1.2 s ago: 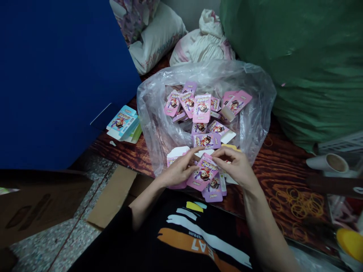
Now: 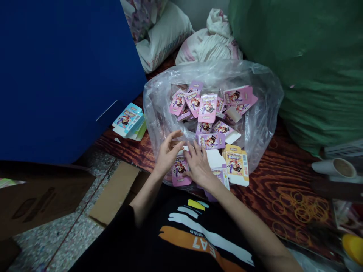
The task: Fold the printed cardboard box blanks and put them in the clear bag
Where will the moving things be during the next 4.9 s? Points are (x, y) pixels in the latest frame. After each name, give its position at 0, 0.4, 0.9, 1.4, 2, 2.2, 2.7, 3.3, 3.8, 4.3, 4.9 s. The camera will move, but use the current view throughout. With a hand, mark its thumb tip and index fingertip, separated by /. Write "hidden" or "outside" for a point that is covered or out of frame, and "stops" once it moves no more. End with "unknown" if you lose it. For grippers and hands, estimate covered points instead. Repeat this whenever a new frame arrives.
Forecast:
pink printed box: (181, 166) (188, 163) (203, 169) (213, 162) (212, 168) (212, 171) (206, 166) (244, 88) (249, 98) stops
pink printed box: hidden hidden hidden hidden hidden hidden hidden (182, 166) (182, 168) (196, 164) (202, 154)
left hand: (184, 142)/(181, 132) (193, 172)/(199, 154) (212, 171)/(210, 165) (205, 159)/(208, 144) (205, 164)/(209, 145) (206, 165)/(210, 148) (202, 160)/(208, 149) (179, 138)/(176, 125) (181, 142)/(180, 132) (198, 168)/(213, 161) (211, 168)/(209, 159)
right hand: (182, 172)/(181, 153) (196, 157)/(198, 161) (214, 155)/(207, 155) (221, 150)/(222, 141) (214, 153)/(217, 152) (216, 155)/(216, 157) (211, 155)/(208, 155) (230, 127)/(236, 114) (188, 158)/(186, 157) (203, 151)/(207, 158) (219, 150)/(214, 147)

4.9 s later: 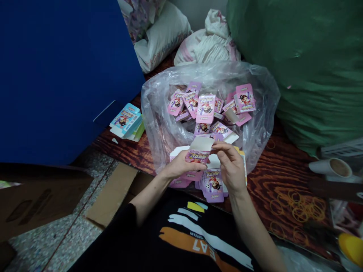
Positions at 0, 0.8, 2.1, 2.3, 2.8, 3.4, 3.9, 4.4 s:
pink printed box: (199, 156) (211, 165) (203, 171) (202, 176) (242, 91) stops
pink printed box: hidden hidden hidden hidden (179, 169) (187, 165) (199, 169) (206, 165)
left hand: (208, 169)/(207, 160) (205, 164)/(205, 144) (198, 166)/(205, 150) (201, 167)/(209, 157) (181, 145)/(178, 134) (191, 186)/(201, 169) (207, 170)/(206, 165) (201, 166)/(203, 149)
right hand: (216, 151)/(212, 148) (223, 150)/(222, 150) (211, 162)/(207, 160) (210, 163)/(208, 163) (186, 168)/(185, 153) (195, 161)/(197, 166) (207, 158)/(201, 157) (215, 155)/(219, 159)

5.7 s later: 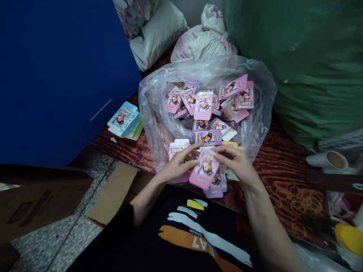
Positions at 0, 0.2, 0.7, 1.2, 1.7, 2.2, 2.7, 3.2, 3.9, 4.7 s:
pink printed box: (205, 168) (231, 89) (223, 89) stops
pink printed box: hidden (180, 162) (178, 158) (195, 155) (201, 154) (203, 148) (202, 161) (202, 165) (227, 91) (219, 89)
purple printed box: (214, 183) (214, 183) (214, 183) (214, 183) (214, 183) (214, 183) (214, 183) (214, 183) (214, 183) (208, 166)
stack of pink box blanks: (179, 155) (179, 155) (179, 155) (179, 155) (179, 155) (179, 155) (179, 155) (179, 155) (179, 155) (183, 163)
stack of purple box blanks: (214, 181) (214, 181) (214, 181) (214, 181) (214, 181) (214, 181) (214, 181) (214, 181) (214, 181) (206, 165)
left hand: (200, 161)/(203, 144) (185, 145)/(182, 130) (172, 140)/(170, 132) (202, 170)/(205, 160) (202, 148)/(202, 151) (197, 150)/(200, 133) (198, 158)/(201, 140) (199, 162)/(204, 141) (190, 142)/(182, 122) (184, 154)/(184, 145)
right hand: (217, 149)/(215, 146) (237, 126)/(243, 113) (179, 156)/(179, 148) (206, 146)/(203, 151) (208, 142)/(203, 145) (208, 135)/(214, 137) (206, 146)/(208, 146) (208, 149)/(209, 151) (239, 115)/(238, 106) (210, 165)/(216, 151)

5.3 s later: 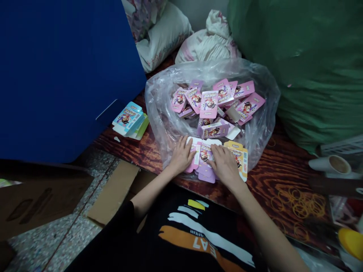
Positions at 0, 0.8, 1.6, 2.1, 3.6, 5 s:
purple printed box: (208, 159) (225, 146) (216, 161) (222, 160) (257, 79) (258, 85)
pink printed box: hidden hidden hidden (197, 152) (197, 152) (210, 156)
stack of purple box blanks: (207, 161) (214, 172) stops
stack of yellow box blanks: (237, 159) (247, 161) stops
left hand: (195, 151)/(192, 140) (194, 150)/(192, 138) (220, 155)/(217, 153) (212, 159)/(215, 143) (196, 145)/(195, 135) (207, 149)/(206, 146)
right hand: (207, 158)/(207, 146) (235, 140)/(237, 143) (224, 146)/(213, 147) (226, 148)/(230, 149) (248, 121)/(256, 110) (217, 146)/(217, 140)

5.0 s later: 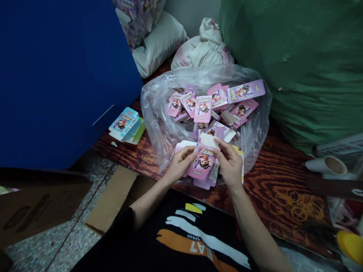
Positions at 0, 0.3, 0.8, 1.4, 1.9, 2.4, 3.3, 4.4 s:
pink printed box: (202, 160) (203, 165) (199, 169) (200, 170) (222, 95) (200, 92) stops
pink printed box: hidden hidden hidden hidden (183, 159) (182, 159) (191, 166) (204, 167)
left hand: (200, 154)/(201, 150) (198, 162)/(202, 150) (198, 164)/(200, 146) (198, 164)/(200, 148) (190, 146)/(186, 133) (182, 149)/(179, 142) (199, 167)/(199, 161) (197, 163)/(198, 148)
right hand: (211, 150)/(211, 144) (210, 153)/(214, 156) (205, 154)/(207, 155) (208, 159)/(206, 157) (233, 115)/(237, 107) (185, 162)/(187, 149) (205, 153)/(197, 147) (211, 151)/(213, 144)

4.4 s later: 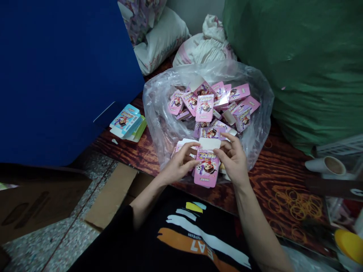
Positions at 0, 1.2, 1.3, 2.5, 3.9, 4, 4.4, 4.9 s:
pink printed box: (207, 165) (201, 174) (201, 176) (203, 182) (210, 180) (220, 152) (238, 82) (238, 82)
left hand: (200, 162)/(200, 146) (200, 168)/(201, 148) (201, 170)/(204, 149) (207, 166)/(207, 163) (209, 162)/(210, 157) (210, 155)/(211, 140) unknown
right hand: (214, 149)/(215, 143) (212, 159)/(209, 161) (210, 163)/(209, 162) (214, 169)/(212, 170) (215, 164)/(214, 162) (229, 140)/(229, 136) (207, 153)/(206, 147) (211, 160)/(209, 156)

